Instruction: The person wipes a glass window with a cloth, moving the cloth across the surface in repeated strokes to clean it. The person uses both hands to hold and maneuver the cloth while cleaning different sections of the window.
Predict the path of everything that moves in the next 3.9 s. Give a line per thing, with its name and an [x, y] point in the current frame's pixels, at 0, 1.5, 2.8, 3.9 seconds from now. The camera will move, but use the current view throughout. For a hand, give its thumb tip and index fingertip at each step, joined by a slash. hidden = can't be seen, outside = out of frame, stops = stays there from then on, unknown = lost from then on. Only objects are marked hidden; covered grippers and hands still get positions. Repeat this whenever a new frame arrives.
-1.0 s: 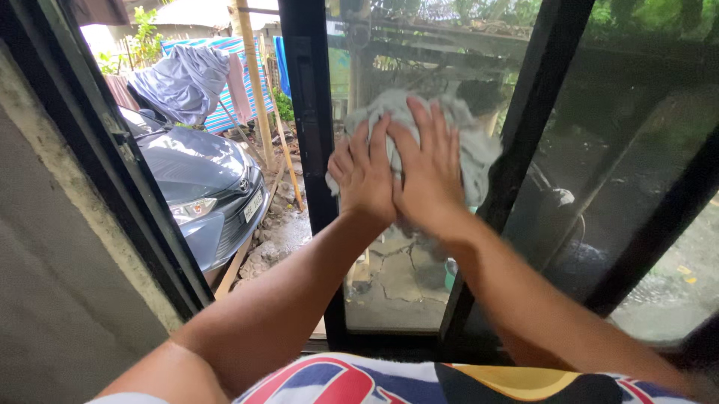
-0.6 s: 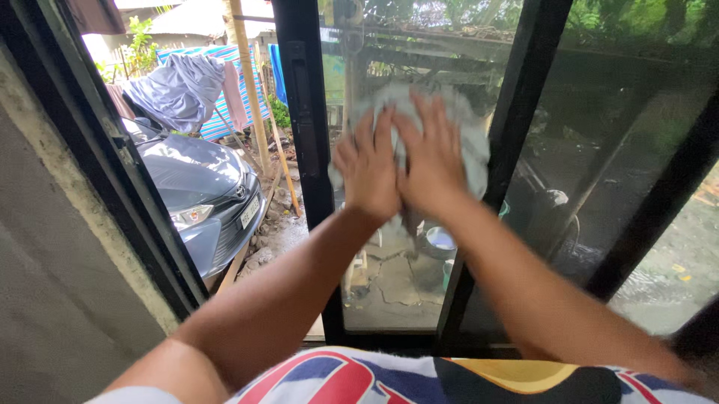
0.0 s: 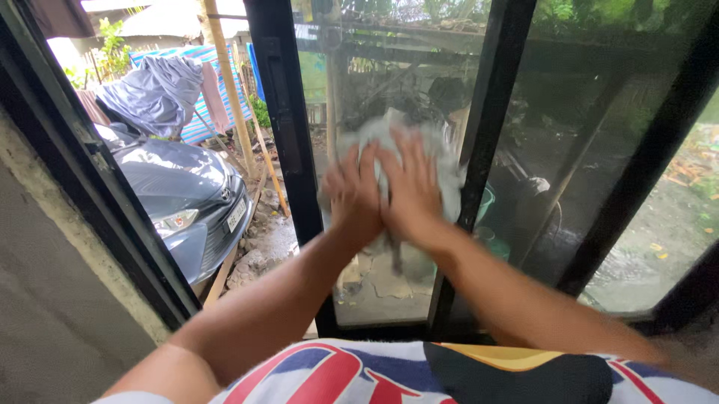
light gray cloth: [393, 174] [498, 65] [616, 112] [631, 165]
left hand: [386, 193]/[372, 139] [476, 94]/[487, 45] [612, 114]/[646, 69] [610, 181]/[642, 134]
right hand: [380, 191]/[375, 145] [491, 111]/[486, 68] [610, 121]/[640, 77] [626, 180]/[643, 142]

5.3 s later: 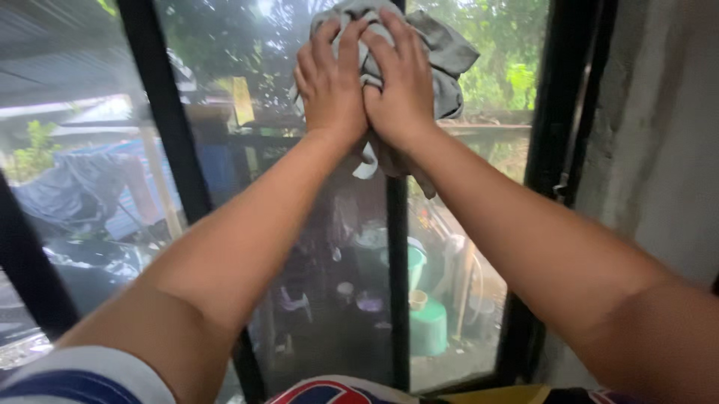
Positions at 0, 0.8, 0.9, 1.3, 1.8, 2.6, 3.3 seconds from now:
light gray cloth: [388, 73] [294, 143] [297, 145] [296, 134] [326, 177] [329, 202] [326, 222]
left hand: [364, 86]/[360, 26] [277, 164]/[262, 121] [278, 160]/[265, 117] [288, 145]/[264, 104] [312, 202]/[314, 165] [320, 223]/[319, 188] [320, 242]/[308, 213]
right hand: [372, 85]/[363, 32] [282, 167]/[264, 126] [285, 165]/[269, 126] [287, 149]/[273, 104] [323, 208]/[317, 172] [328, 228]/[324, 194] [323, 241]/[317, 216]

